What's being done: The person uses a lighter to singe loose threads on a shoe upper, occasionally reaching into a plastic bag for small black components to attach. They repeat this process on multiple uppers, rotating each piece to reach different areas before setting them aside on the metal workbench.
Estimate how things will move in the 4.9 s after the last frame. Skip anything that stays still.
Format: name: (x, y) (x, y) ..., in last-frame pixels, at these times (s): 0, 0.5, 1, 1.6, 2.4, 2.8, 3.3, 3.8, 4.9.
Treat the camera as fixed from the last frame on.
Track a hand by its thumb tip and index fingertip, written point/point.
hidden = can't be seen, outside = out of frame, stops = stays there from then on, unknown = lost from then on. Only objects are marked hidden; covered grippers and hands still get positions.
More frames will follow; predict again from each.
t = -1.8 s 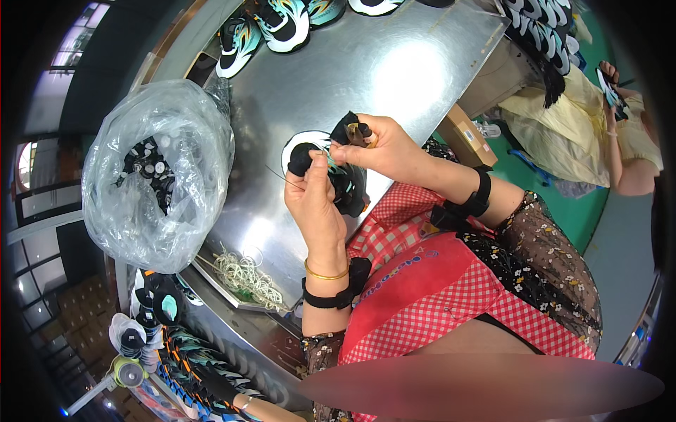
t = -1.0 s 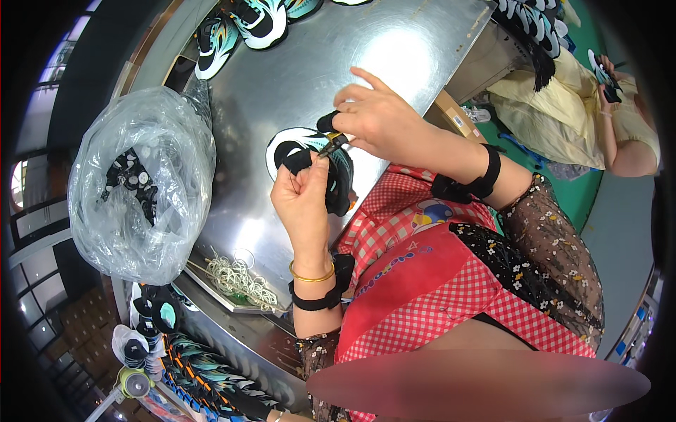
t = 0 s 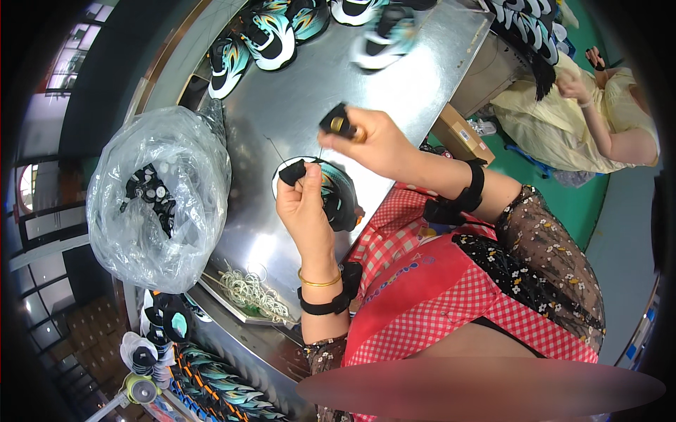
small yellow-and-black pliers: (346, 129) (350, 151) (342, 160) (349, 137) (329, 139) (329, 150) (337, 151) (335, 179) (357, 153)
round black lace dial: (312, 162) (313, 166) (313, 169) (330, 171) (309, 163) (316, 172) (320, 180) (329, 190) (337, 201)
left hand: (314, 167)/(311, 164) (314, 170)/(315, 167) (314, 171)/(312, 168) (330, 174)/(337, 175) (298, 164)/(327, 163) (307, 168)/(336, 171) (308, 175)/(335, 187) (325, 191)/(342, 208) (344, 210)/(318, 185)
right hand: (325, 141)/(329, 133) (335, 163)/(336, 156) (356, 157)/(354, 149) (361, 134)/(356, 126) (337, 138)/(339, 131) (340, 147)/(340, 141) (335, 150)/(337, 138) (339, 166)/(337, 176) (333, 182)/(334, 181)

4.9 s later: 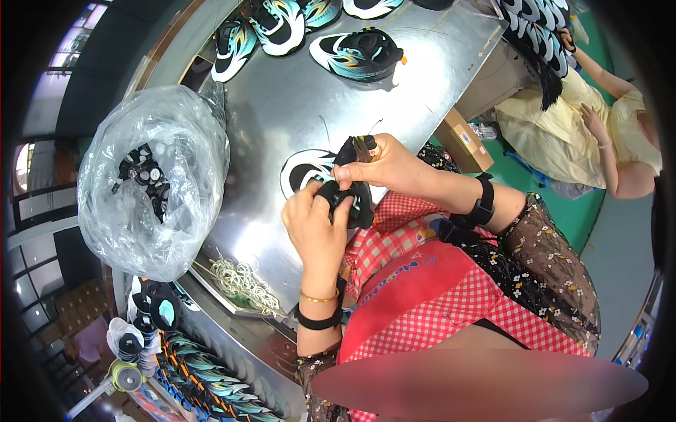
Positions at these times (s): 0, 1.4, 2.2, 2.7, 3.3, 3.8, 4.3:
black, white and teal sneaker: (327, 187) (333, 149) (327, 154) (321, 171) (327, 164) (298, 183) hidden
small yellow-and-black pliers: (362, 147) (370, 117) (362, 125) (368, 165) (375, 194) (367, 216) (383, 64)
round black lace dial: (338, 194) (342, 154) (343, 146) (340, 174) hidden hidden hidden
left hand: (345, 204)/(319, 177) (359, 171)/(329, 146) (333, 173)/(325, 158) (317, 200)/(319, 175) (307, 202)/(315, 176) (277, 250)/(263, 213) (192, 271)/(178, 270)
right hand: (336, 175)/(337, 174) (349, 134)/(354, 112) (340, 141)/(351, 130) (350, 177)/(342, 162) (369, 185)/(362, 167) (341, 204)/(304, 183) (387, 72)/(393, 66)

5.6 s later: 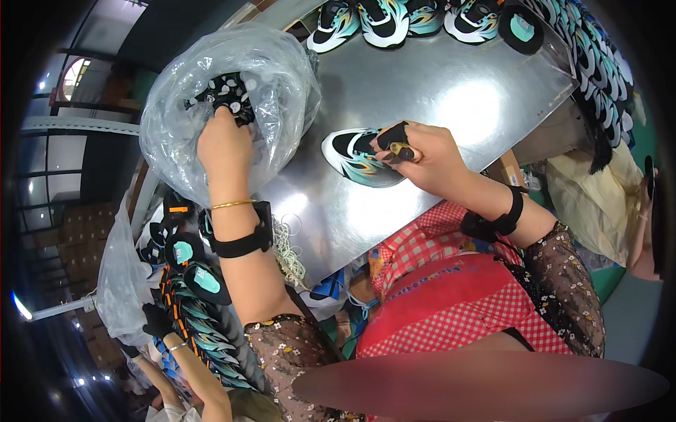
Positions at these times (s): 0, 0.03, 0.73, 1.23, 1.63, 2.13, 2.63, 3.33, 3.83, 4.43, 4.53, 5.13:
black, white and teal sneaker: (364, 156) (364, 158) (385, 167) stops
small yellow-and-black pliers: (400, 152) (403, 154) (403, 176) (398, 186) (395, 185) (399, 173) (420, 147) (440, 126) (426, 171) (426, 160) (420, 168) (428, 151)
round black lace dial: hidden hidden (338, 163) (344, 158) (349, 155) (374, 175) (385, 150) (394, 177) (372, 164) (376, 160) (380, 161) (396, 162)
left hand: (238, 127)/(227, 124) (236, 126)/(225, 123) (335, 166)/(327, 147) (339, 162)/(339, 147) (344, 158)/(343, 147) (376, 172)/(349, 135) (387, 152)/(361, 137) (397, 182)/(384, 153) (368, 165)/(368, 150) (374, 161)/(373, 147) (376, 161)/(375, 146) (397, 165)/(383, 144)
right hand: (385, 159)/(385, 147) (386, 159)/(385, 146) (387, 172)/(394, 167) (389, 177)/(401, 172) (390, 182)/(406, 174) (399, 178)/(406, 166) (427, 151)/(430, 143) (413, 139)/(406, 127) (411, 181)/(417, 175) (408, 170)/(412, 164) (405, 174)/(414, 167) (402, 158)/(407, 137)

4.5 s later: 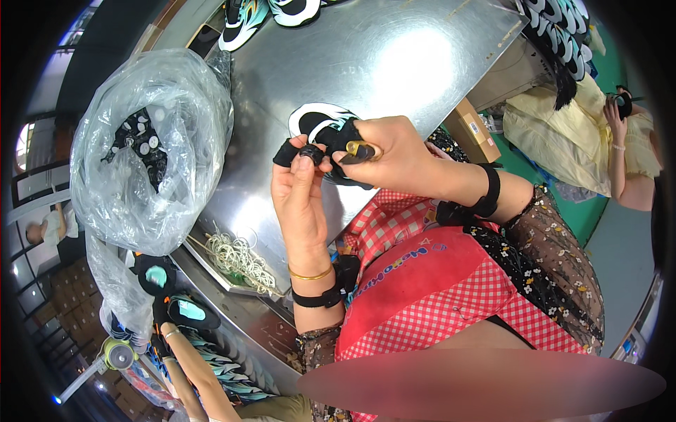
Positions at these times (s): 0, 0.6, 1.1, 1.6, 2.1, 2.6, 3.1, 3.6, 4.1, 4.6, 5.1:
black, white and teal sneaker: (334, 143) (334, 143) (338, 151) (341, 151) (341, 152) (342, 152) (343, 154) (343, 153) (340, 153) (345, 151) (343, 159)
small yellow-and-black pliers: (358, 151) (363, 130) (370, 95) (364, 121) (360, 109) (357, 129) (357, 120) (356, 140) (356, 123) (353, 90) (354, 115)
round black lace dial: (311, 155) (329, 152) (340, 166) (329, 130) (315, 132) (327, 134) (321, 134) (330, 137) (333, 136) (340, 140) (327, 131)
left hand: (306, 157)/(302, 139) (330, 156)/(310, 135) (345, 171)/(319, 145) (331, 132)/(333, 130) (311, 133)/(314, 134) (323, 134)/(322, 131) (318, 137)/(316, 136) (332, 136)/(326, 133) (339, 141)/(334, 137) (339, 143)/(350, 143) (334, 134)/(330, 125)
right hand: (341, 163)/(351, 152) (334, 146)/(335, 120) (336, 114)/(344, 114) (349, 110)/(353, 100) (349, 122)/(362, 109) (357, 116)/(356, 108) (344, 140)/(342, 129) (373, 132)/(377, 124) (368, 127)/(372, 114) (364, 85)/(366, 80) (333, 129)/(351, 117)

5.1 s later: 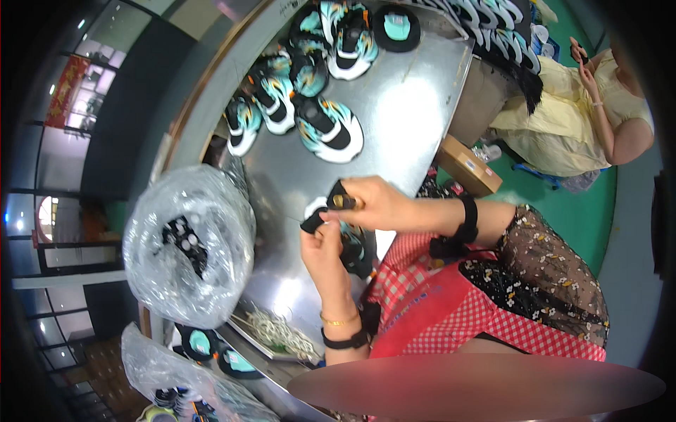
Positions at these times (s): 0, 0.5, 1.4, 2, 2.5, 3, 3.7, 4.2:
small yellow-and-black pliers: (342, 202) (359, 210) (349, 208) (346, 174) (331, 183) (328, 193) (338, 224) (339, 225)
round black lace dial: (326, 218) (326, 211) (336, 220) (339, 221) (308, 212) (318, 215) (326, 235) (328, 235)
left hand: (332, 219)/(328, 212) (332, 218)/(329, 215) (338, 217)/(335, 215) (339, 225)/(349, 225) (304, 216)/(324, 208) (314, 217)/(336, 214) (317, 235)/(340, 257) (324, 237)/(345, 251)
right hand: (328, 217)/(341, 203) (353, 212)/(350, 203) (358, 198)/(355, 196) (355, 172)/(353, 169) (335, 176)/(336, 172) (334, 191)/(336, 182) (336, 211)/(342, 221) (337, 212)/(348, 219)

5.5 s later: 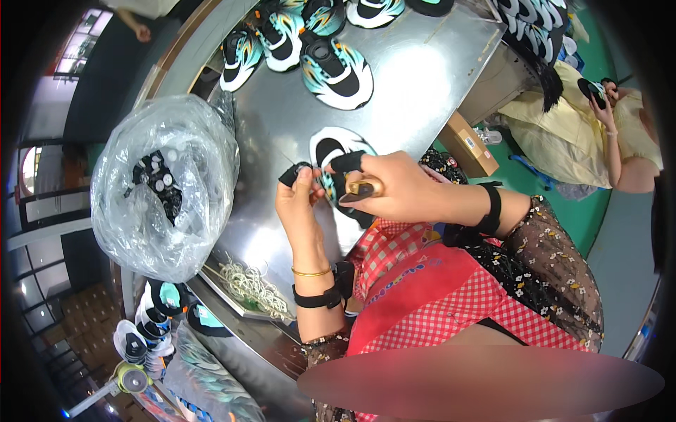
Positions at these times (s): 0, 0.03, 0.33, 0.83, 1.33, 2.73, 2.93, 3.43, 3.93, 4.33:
black, white and teal sneaker: (344, 171) (341, 175) (336, 173) (337, 182) (334, 195) hidden (200, 320) stops
black, white and teal sneaker: (337, 73) (337, 73) (337, 73) (337, 73) (337, 73) (326, 84) (287, 145) (315, 196) stops
small yellow-and-black pliers: (361, 190) (363, 198) (336, 206) (369, 155) (370, 160) (310, 69) (321, 136) (343, 161) (328, 196) (338, 191)
round black lace dial: (303, 169) (302, 171) (295, 156) (343, 191) (349, 185) hidden hidden hidden hidden hidden
round black lace dial: hidden hidden hidden hidden hidden hidden hidden (160, 182) (282, 198) (287, 198)
left hand: (306, 169)/(307, 171) (304, 169)/(306, 171) (297, 158)/(301, 158) (311, 191)/(303, 176) (317, 203)/(326, 187) (173, 282)/(160, 271) (175, 211)/(168, 201) (176, 181)/(162, 182) (275, 205)/(275, 193) (278, 204)/(284, 192)
right hand: (343, 214)/(359, 197) (341, 218)/(355, 197) (330, 229)/(342, 212) (348, 167)/(348, 147) (351, 181)/(343, 172) (313, 79)/(320, 66) (329, 133)/(320, 128) (348, 165)/(341, 162) (325, 206)/(319, 198) (332, 198)/(344, 188)

